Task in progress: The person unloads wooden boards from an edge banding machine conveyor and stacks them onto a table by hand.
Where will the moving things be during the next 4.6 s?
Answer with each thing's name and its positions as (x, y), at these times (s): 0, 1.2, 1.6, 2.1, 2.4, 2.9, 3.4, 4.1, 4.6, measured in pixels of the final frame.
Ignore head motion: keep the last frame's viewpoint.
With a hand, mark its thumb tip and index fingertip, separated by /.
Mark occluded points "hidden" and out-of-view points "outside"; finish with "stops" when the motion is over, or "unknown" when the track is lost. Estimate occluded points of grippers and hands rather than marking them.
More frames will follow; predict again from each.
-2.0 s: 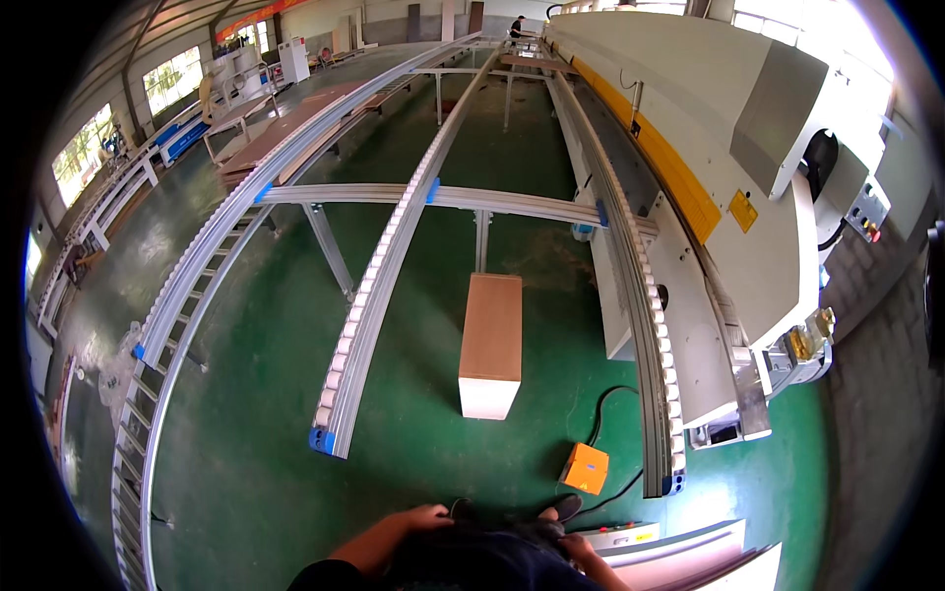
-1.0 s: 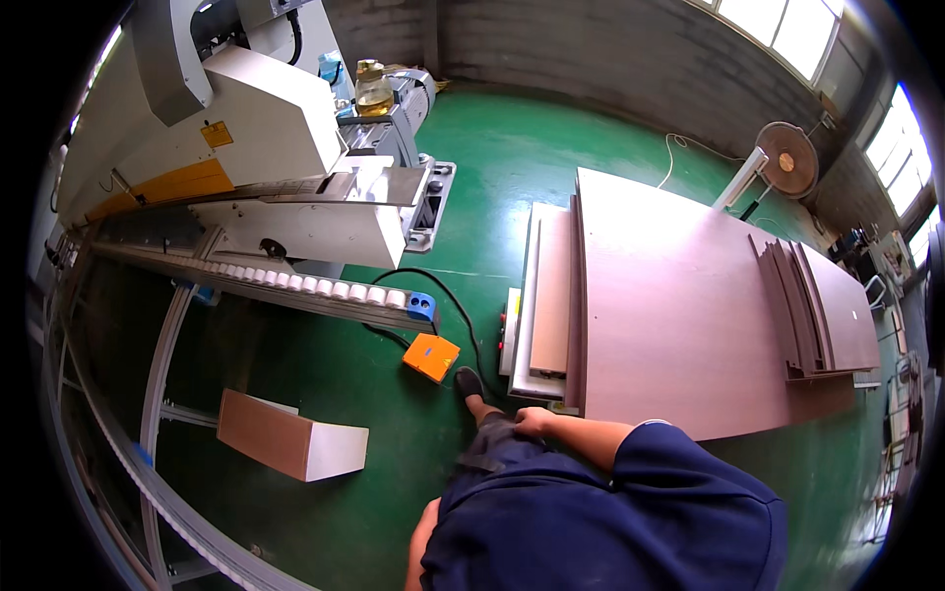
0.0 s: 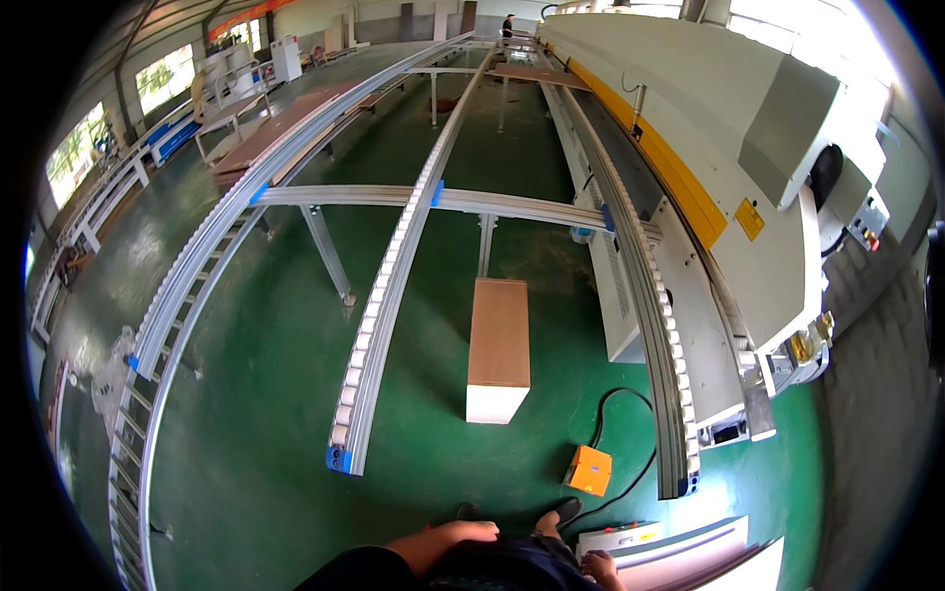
left hand: (495, 543)/(493, 543) (453, 512)/(446, 513) (453, 505)/(447, 505) (443, 514)/(437, 516) (448, 508)/(442, 514) stops
right hand: (588, 554)/(586, 553) (579, 571)/(581, 562) (574, 565)/(573, 563) (568, 564)/(568, 561) (570, 560)/(570, 557) (571, 555)/(571, 552) stops

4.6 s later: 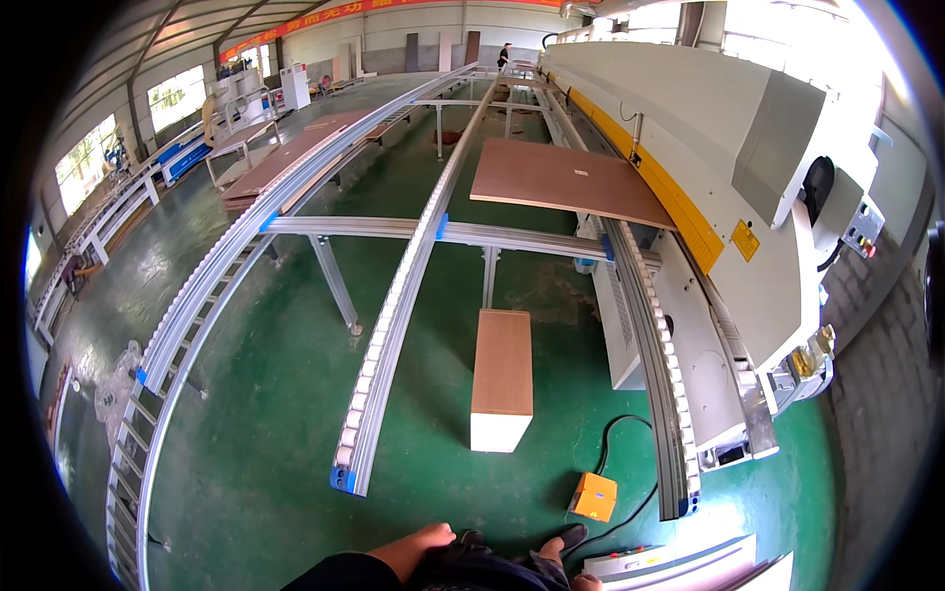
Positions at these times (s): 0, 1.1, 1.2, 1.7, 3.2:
rectangular brown wooden board: (569, 179) (569, 179) (569, 179) (569, 179) (592, 434)
left hand: (453, 535)/(447, 539) (443, 488)/(443, 493) (441, 478)/(442, 483) (409, 370)/(405, 371) (412, 420)/(399, 419)
right hand: (572, 576)/(574, 571) (582, 530)/(575, 530) (583, 524)/(575, 524) (616, 454)/(608, 447) outside/(620, 588)

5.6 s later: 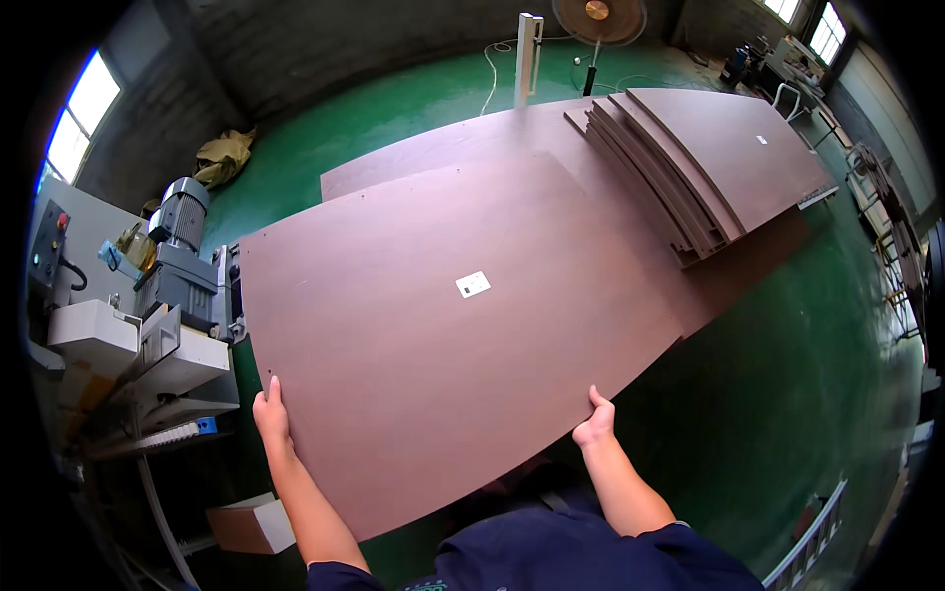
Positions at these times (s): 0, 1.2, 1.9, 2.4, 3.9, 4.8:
rectangular brown wooden board: (450, 318) (459, 218) (259, 447) (265, 529) (128, 542) (128, 542)
left hand: (273, 379)/(282, 389) (378, 348)/(342, 351) (456, 556)/(459, 561) (400, 556)/(404, 555) (472, 562)/(471, 560) (447, 557)/(443, 555)
right hand: (594, 385)/(579, 380) (590, 321)/(608, 290) (467, 389)/(463, 357) (423, 384)/(423, 360) (332, 436)/(326, 420) (275, 471)/(272, 462)

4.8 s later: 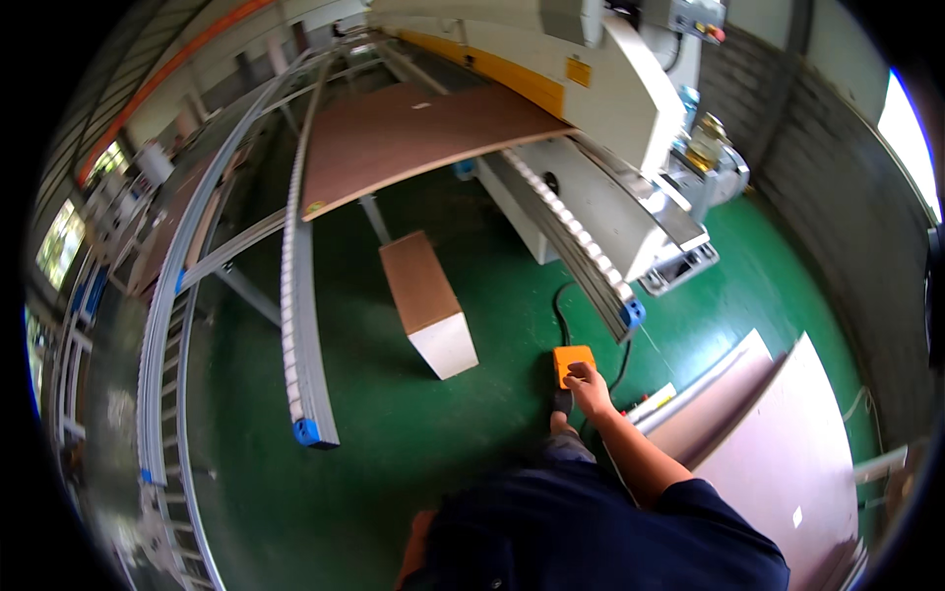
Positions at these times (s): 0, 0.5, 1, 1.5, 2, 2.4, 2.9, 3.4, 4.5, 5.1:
L-shaped brown wooden board with round sticker: (413, 130) (413, 130) (413, 130) (427, 228) (455, 249) (480, 264) (505, 350) (573, 382) (612, 516) (649, 582)
left hand: (437, 517)/(437, 512) (447, 528)/(446, 527) (372, 522)/(378, 519) (279, 420)/(281, 418) (345, 355)/(326, 372) (339, 379)/(324, 397) (338, 438)/(338, 448) (331, 457)/(338, 466) (313, 503)/(321, 501) (364, 561)/(371, 562)
right hand: (564, 378)/(568, 368) (497, 311)/(493, 312) (487, 272)/(481, 281) (524, 298)/(510, 303) (571, 339)/(557, 341) (585, 378)/(574, 377) (607, 465)/(595, 454) (685, 419)/(673, 416) (682, 556)/(672, 546) outside/(703, 584)

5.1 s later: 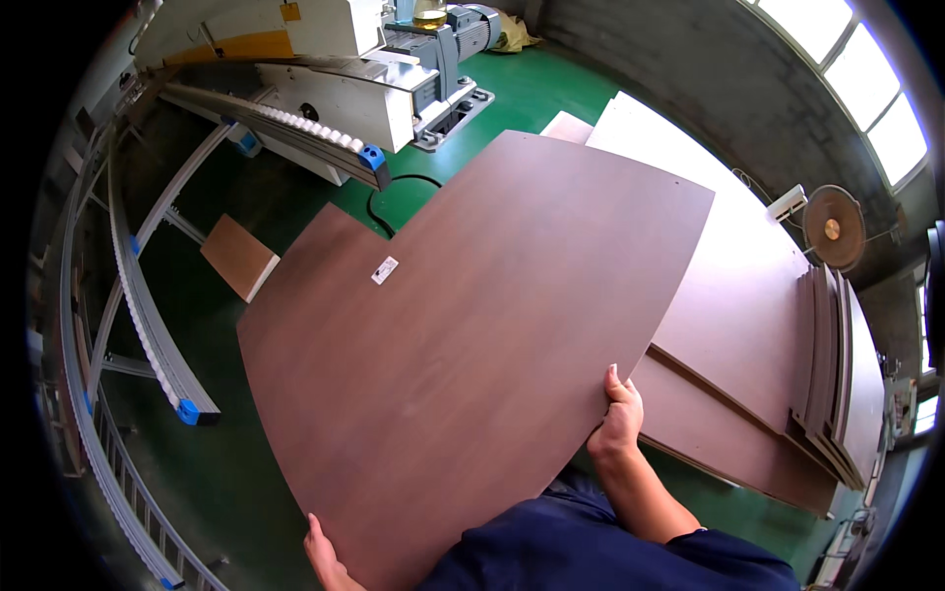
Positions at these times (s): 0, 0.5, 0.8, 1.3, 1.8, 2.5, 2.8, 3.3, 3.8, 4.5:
L-shaped brown wooden board with round sticker: (450, 347) (479, 355) (525, 392) (552, 464) (602, 475) (588, 460) (603, 435) (640, 402) (664, 350) (680, 326)
left hand: (307, 514)/(321, 517) (305, 537)/(317, 537) (331, 569)/(337, 564) outside outside (337, 589)/(340, 575) (323, 537)/(325, 522) (358, 417)/(366, 420) (425, 283)/(409, 296) (459, 315)/(425, 282)
right hand: (614, 364)/(603, 360) (637, 400)/(632, 393) (668, 429)/(663, 419) (681, 485)/(676, 471) (692, 509)/(689, 495) (681, 514)/(676, 499) (674, 525)/(672, 508) (659, 543)/(663, 528) (658, 501)/(653, 492) (692, 478)/(703, 468)

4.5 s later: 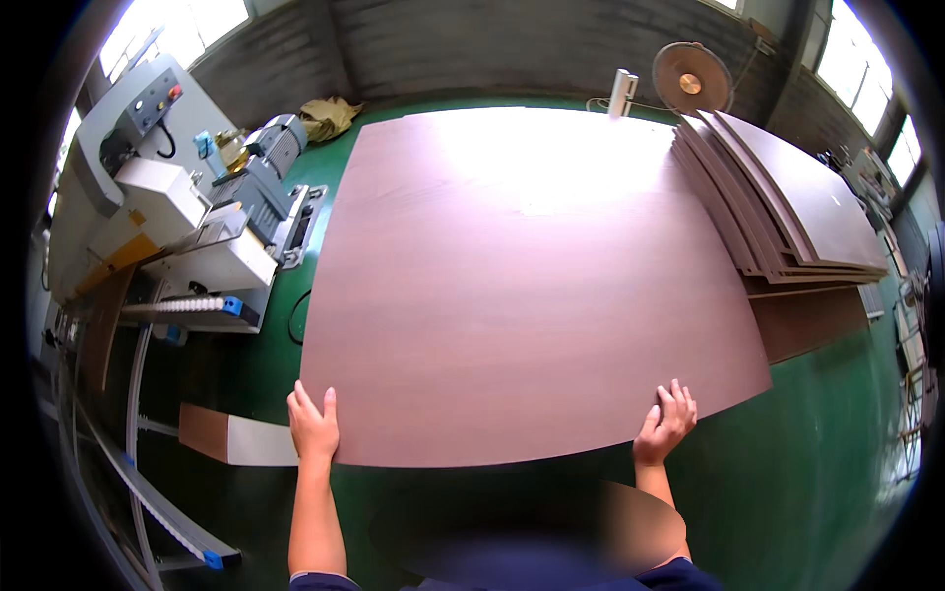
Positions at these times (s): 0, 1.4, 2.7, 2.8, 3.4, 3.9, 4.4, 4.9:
L-shaped brown wooden board with round sticker: (524, 281) (459, 252) stops
rectangular brown wooden board: (102, 325) (102, 325) (113, 340) (114, 341) (146, 338) (168, 343) (213, 360) (299, 382)
left hand: (331, 392)/(298, 380) (281, 493)/(297, 498) (187, 443)/(193, 437) (188, 445)/(195, 437) (158, 433)/(172, 422) (186, 437)/(200, 427) (175, 444)/(188, 435) (267, 471)/(283, 464)
right hand: (655, 406)/(661, 389) (434, 326)/(427, 303) (206, 419)/(211, 422) (206, 422)/(212, 426) (240, 450)/(244, 449) (303, 468)/(305, 465) (469, 487)/(470, 485) (562, 487)/(557, 479)

